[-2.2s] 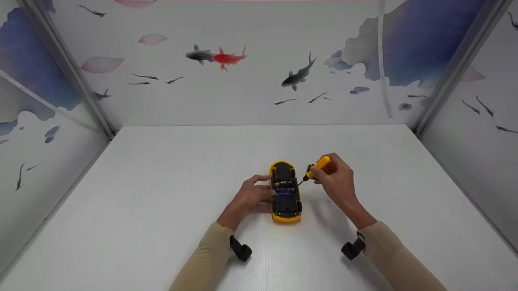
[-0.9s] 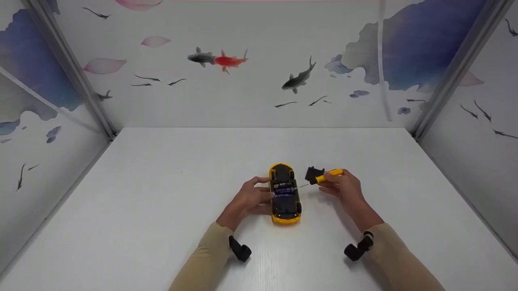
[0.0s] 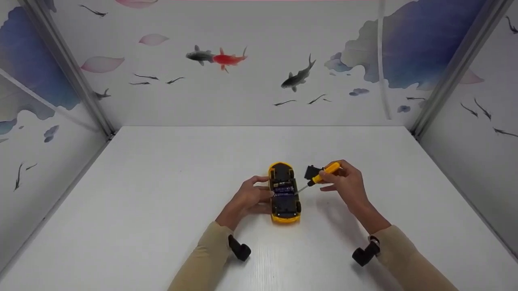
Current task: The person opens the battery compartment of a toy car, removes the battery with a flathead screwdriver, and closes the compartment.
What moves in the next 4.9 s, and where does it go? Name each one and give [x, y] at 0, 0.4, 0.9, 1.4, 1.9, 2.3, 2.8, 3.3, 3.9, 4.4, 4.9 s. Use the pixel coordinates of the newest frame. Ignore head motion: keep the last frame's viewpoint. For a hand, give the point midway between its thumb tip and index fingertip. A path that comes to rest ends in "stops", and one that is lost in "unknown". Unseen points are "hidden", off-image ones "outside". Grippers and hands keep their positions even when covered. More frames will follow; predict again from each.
yellow-handled screwdriver: [321, 175] [319, 175] [315, 173] [316, 174] [317, 176] [324, 179] [325, 183] [335, 173] [357, 153] [364, 159] [364, 171]
right hand: [325, 170] [321, 171] [316, 171] [318, 172] [319, 174] [328, 174] [332, 179] [342, 168] [366, 145] [370, 152] [367, 161]

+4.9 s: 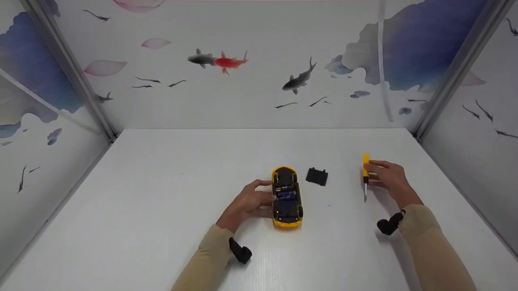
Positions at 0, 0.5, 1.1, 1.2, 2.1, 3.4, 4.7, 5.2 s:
yellow toy car: [287, 197] [286, 197] [287, 197] [286, 197] [286, 194] [289, 197] [301, 174] [298, 180]
black and gold battery: [285, 189] [285, 189] [285, 189] [285, 189] [287, 186] [293, 190] [305, 171] [302, 177]
blue battery: [286, 194] [286, 194] [286, 194] [286, 194] [286, 192] [289, 196] [299, 172] [296, 178]
blue battery: [287, 198] [287, 198] [287, 198] [287, 198] [286, 196] [287, 201] [294, 174] [290, 179]
left hand: [278, 191] [278, 191] [278, 190] [278, 190] [278, 184] [281, 185] [273, 175] [271, 177]
right hand: [369, 164] [365, 171] [365, 173] [366, 173] [337, 162] [310, 169] [336, 167] [333, 176]

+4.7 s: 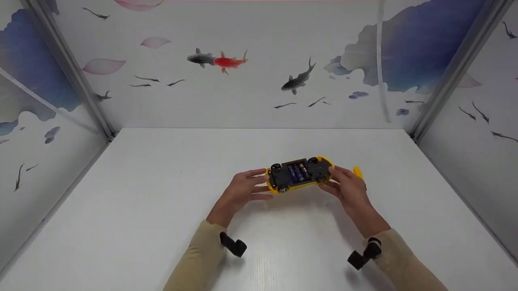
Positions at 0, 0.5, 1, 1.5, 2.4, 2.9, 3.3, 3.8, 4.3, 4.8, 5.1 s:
yellow toy car: [299, 174] [297, 180] [294, 188] [293, 192] stops
black and gold battery: [303, 171] [301, 177] [298, 185] [297, 190] [296, 194] [296, 194] [296, 194] [295, 192] [296, 192] [297, 190] [304, 187]
blue battery: [298, 172] [295, 178] [292, 186] [292, 190] stops
blue battery: [293, 174] [289, 178] [287, 186] [286, 191] stops
left hand: [272, 174] [270, 177] [268, 183] [268, 186] stops
right hand: [334, 167] [332, 175] [327, 184] [325, 191] [324, 194] [310, 192] [300, 195] [299, 195] [299, 196] [299, 192] [307, 187]

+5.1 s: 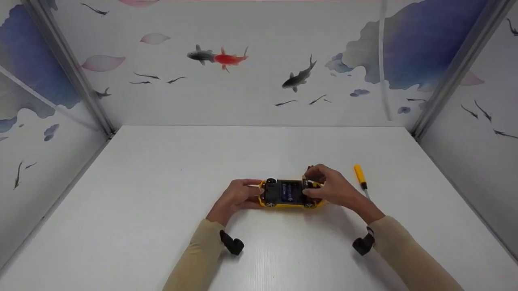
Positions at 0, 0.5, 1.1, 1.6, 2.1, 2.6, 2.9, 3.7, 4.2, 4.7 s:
black and gold battery: [304, 185] [325, 189] [339, 200] [341, 205] [342, 210] stops
right hand: [308, 185] [325, 190] [341, 201] [340, 204] [339, 199] [324, 188] [311, 189] [296, 194] stops

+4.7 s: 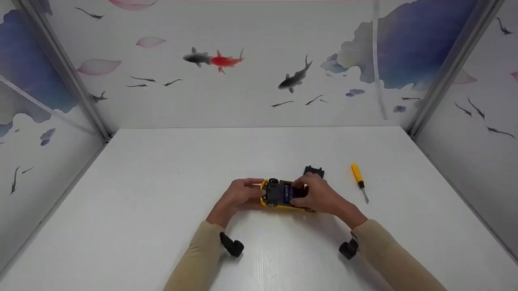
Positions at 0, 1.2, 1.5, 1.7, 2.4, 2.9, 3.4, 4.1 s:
blue battery: [291, 192] [291, 193] [292, 193] [293, 195] [305, 191] [326, 189] [343, 190] [346, 201]
right hand: [295, 196] [295, 196] [294, 198] [296, 200] [305, 193] [326, 191] [343, 192] [345, 203]

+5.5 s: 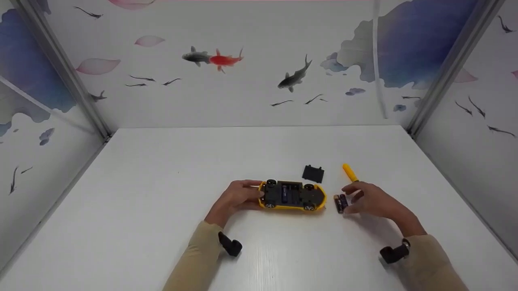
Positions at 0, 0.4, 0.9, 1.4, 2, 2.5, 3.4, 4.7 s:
right hand: [344, 202] [338, 191] [319, 182] [298, 187] [289, 194] stops

